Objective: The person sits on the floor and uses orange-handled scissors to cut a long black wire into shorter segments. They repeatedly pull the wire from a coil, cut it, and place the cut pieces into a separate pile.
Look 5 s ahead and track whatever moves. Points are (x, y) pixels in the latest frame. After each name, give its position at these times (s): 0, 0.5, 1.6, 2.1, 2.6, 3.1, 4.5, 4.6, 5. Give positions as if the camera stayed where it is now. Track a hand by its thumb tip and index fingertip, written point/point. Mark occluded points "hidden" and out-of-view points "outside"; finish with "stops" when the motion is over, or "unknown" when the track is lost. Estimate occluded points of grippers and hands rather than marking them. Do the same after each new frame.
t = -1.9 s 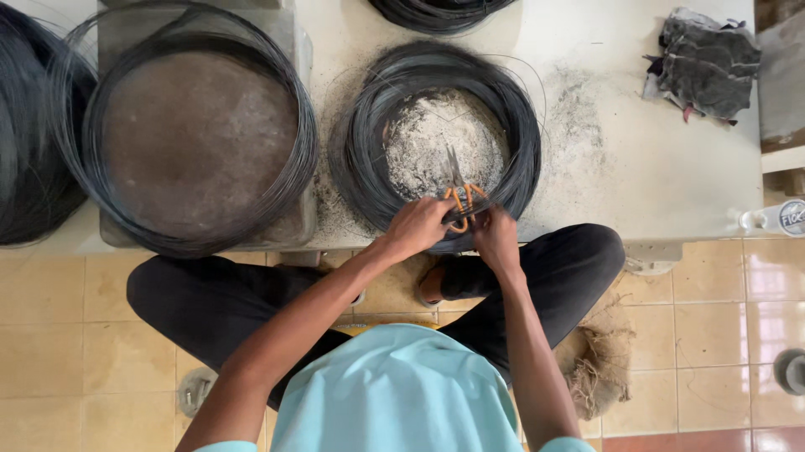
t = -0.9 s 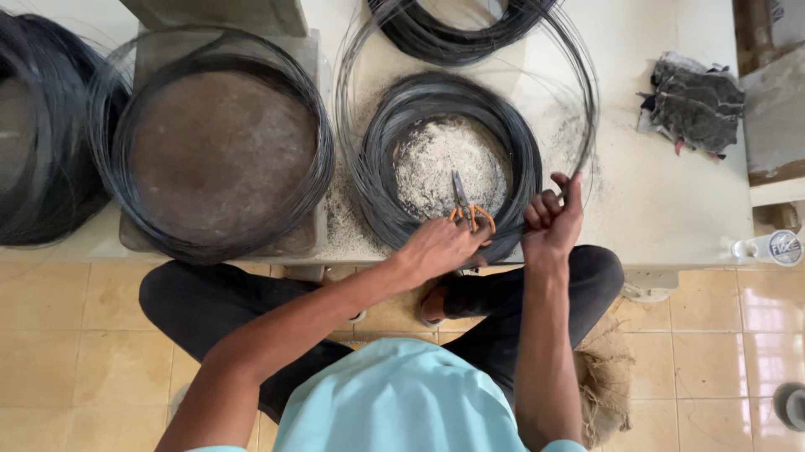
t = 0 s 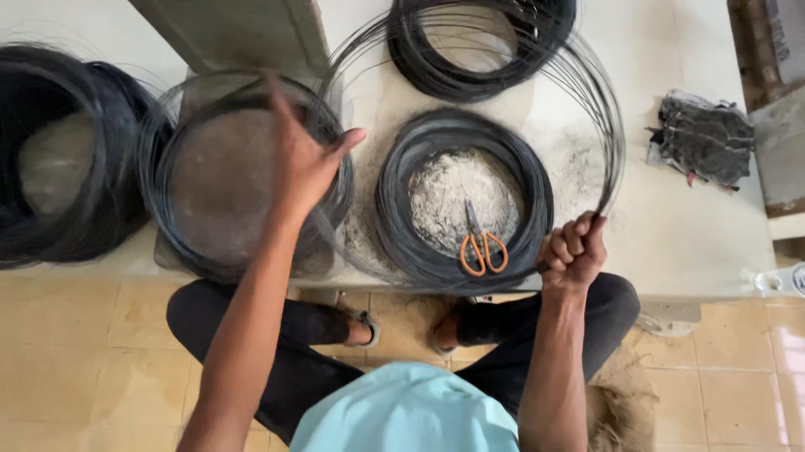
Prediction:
thin bundle of black wire loops: (463, 148) (483, 156) (486, 94) (471, 110) (460, 118) (475, 107) (465, 94) (470, 95) (496, 106)
left hand: (363, 122)/(278, 78) (393, 136)/(387, 124) (349, 71)/(362, 74) (366, 108)/(381, 107) (349, 96)/(363, 99) (346, 83)/(353, 87) (336, 97)/(340, 100) (343, 96)/(338, 93) (384, 96)/(333, 67)
right hand: (602, 218)/(582, 231) (602, 222)/(583, 235) (612, 146)/(614, 146) (595, 149)/(674, 113) (567, 93)/(571, 87) (614, 90)/(598, 92) (598, 125)/(597, 107) (609, 130)/(599, 117) (645, 157)/(627, 152)

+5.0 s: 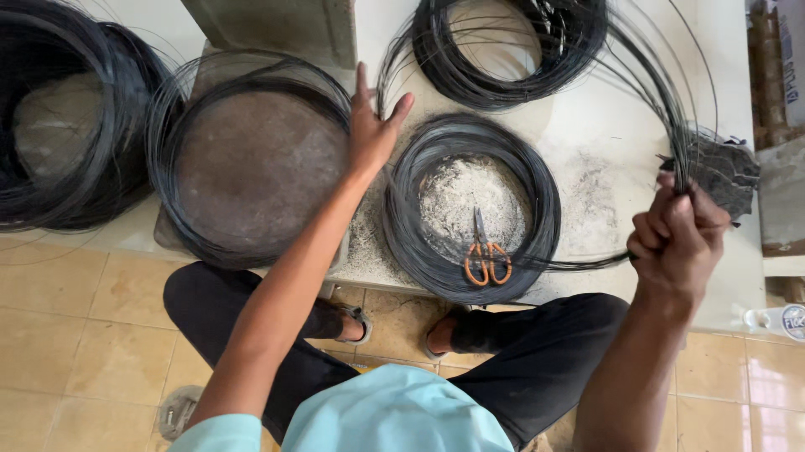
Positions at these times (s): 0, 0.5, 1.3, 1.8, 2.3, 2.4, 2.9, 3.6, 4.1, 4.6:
thin bundle of black wire loops: (528, 123) (536, 148) (437, 217) (458, 218) (471, 218) (471, 218) (469, 222) (468, 219) stops
left hand: (414, 99)/(361, 63) (423, 114)/(428, 122) (377, 186)/(379, 183) (381, 182)/(384, 183) (406, 201)/(405, 199) (408, 201)/(407, 198) (417, 211)/(419, 202) (402, 202)/(403, 204) (396, 197)/(401, 203) (406, 198)/(409, 205)
right hand: (677, 193)/(658, 185) (677, 167)/(656, 158) (495, 226)/(491, 234) (544, 217)/(549, 226) (433, 240)/(431, 236) (414, 246)/(411, 243) (416, 244)/(414, 246) (452, 240)/(451, 235) (471, 219)/(471, 212) (412, 278)/(421, 253)

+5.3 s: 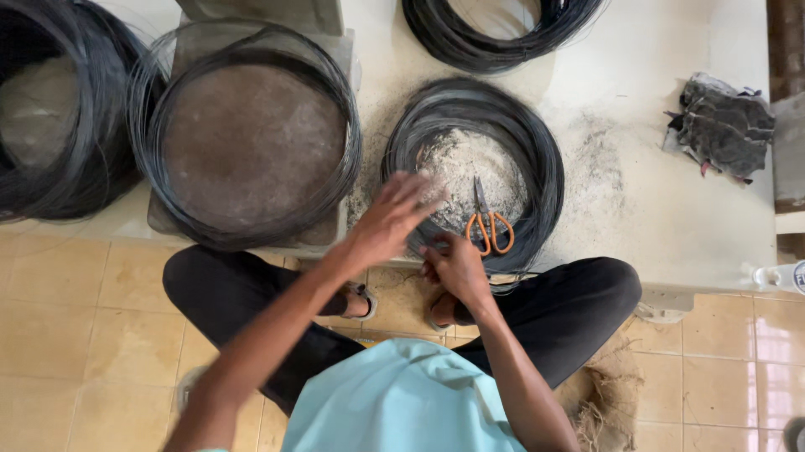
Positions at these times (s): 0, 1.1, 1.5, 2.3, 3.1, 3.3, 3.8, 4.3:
left hand: (409, 226)/(444, 195) (454, 214)/(456, 210) (447, 241)/(443, 238) (436, 251)/(439, 243) (445, 247)/(449, 243) (445, 252)/(447, 245) (436, 243)/(437, 241) (436, 246)/(436, 245)
right hand: (415, 255)/(422, 244) (471, 257)/(461, 246) (473, 225)/(495, 207) (463, 240)/(459, 245) (448, 292)/(450, 280) (447, 297)/(450, 282) (485, 284)/(504, 270) (488, 278)/(506, 268)

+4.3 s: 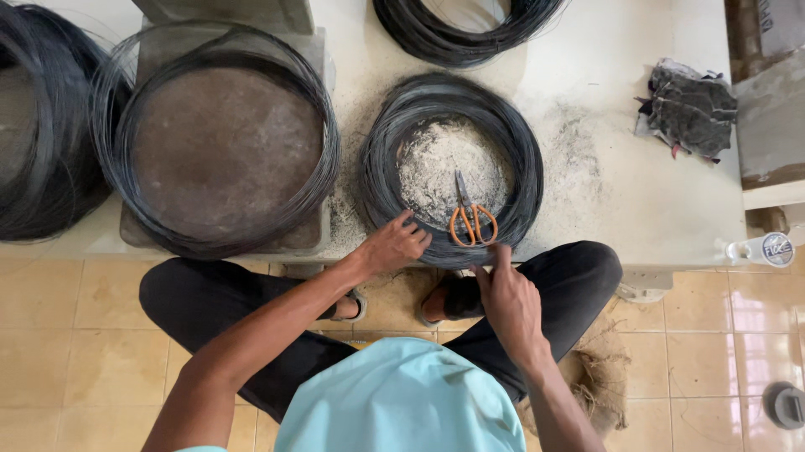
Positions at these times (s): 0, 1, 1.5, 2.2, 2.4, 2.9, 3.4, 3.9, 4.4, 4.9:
left hand: (418, 241)/(418, 240) (433, 233)/(438, 232) (448, 247)/(452, 234) (462, 254)/(456, 247) (459, 255)/(456, 246) (462, 248)/(460, 242) (463, 244)/(460, 242) (464, 237)/(469, 234) (458, 252)/(469, 246) (451, 257)/(473, 244)
right hand: (471, 269)/(488, 258) (456, 228)/(463, 211) (452, 260)/(468, 207) (487, 240)/(497, 241) (497, 243)/(498, 234) (504, 241)/(512, 241) (482, 239)/(485, 231) (479, 236)/(475, 236) (466, 248)/(475, 233) (500, 234)/(500, 230)

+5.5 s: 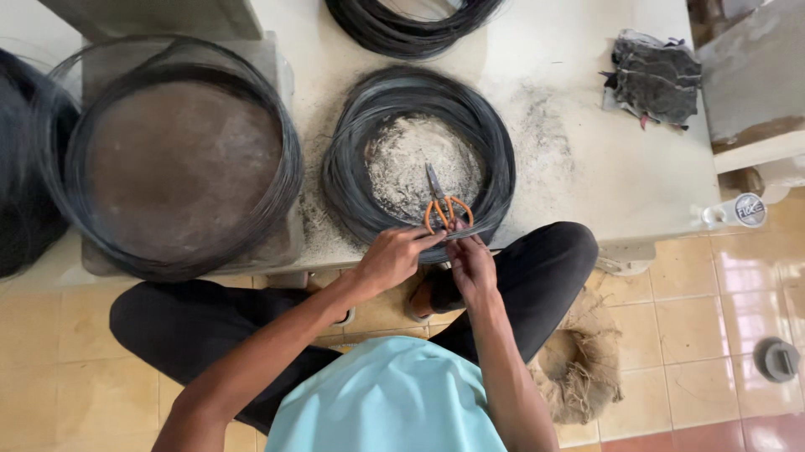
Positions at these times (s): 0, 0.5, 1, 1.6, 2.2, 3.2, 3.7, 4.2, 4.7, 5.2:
thin bundle of black wire loops: (418, 158) (418, 157) (417, 158) (416, 158) (418, 154) (414, 156) (412, 158) (421, 150) (444, 158) (453, 147)
left hand: (415, 245)/(445, 236) (418, 250)/(443, 242) (432, 255)/(451, 245) (442, 251)/(453, 240) (439, 245)/(448, 241) (427, 250)/(445, 243) (421, 262)/(442, 255) (423, 262)/(437, 264) (402, 228)/(410, 226) (467, 256)/(464, 229)
right hand: (456, 233)/(457, 220) (481, 220)/(461, 228) (481, 232)/(495, 243) (471, 244)/(476, 251) (463, 236)/(462, 234) (458, 231)/(453, 236) (506, 200)/(478, 207) (513, 192)/(508, 184) (507, 199)/(508, 197) (494, 208)/(495, 205)

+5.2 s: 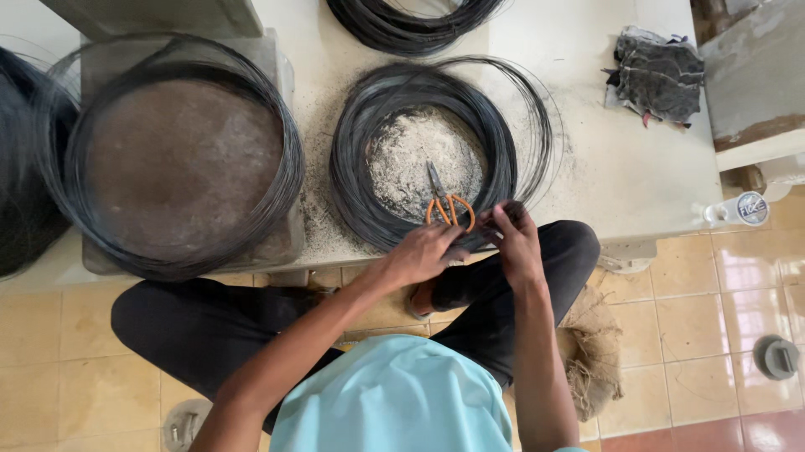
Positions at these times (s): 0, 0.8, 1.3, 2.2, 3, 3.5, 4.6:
thin bundle of black wire loops: (453, 148) (443, 130) (436, 158) (433, 152) (426, 150) stops
left hand: (467, 257)/(463, 230) (437, 211)/(439, 207) (424, 240)/(434, 232) (370, 204)/(402, 181) (449, 222)/(439, 231) (450, 219)/(438, 222) (444, 209)/(464, 207)
right hand: (494, 209)/(495, 206) (469, 205)/(464, 198) (571, 135)/(531, 145) (493, 175)/(491, 175) (474, 203)/(468, 206) (478, 207)/(474, 209) (484, 197)/(477, 214)

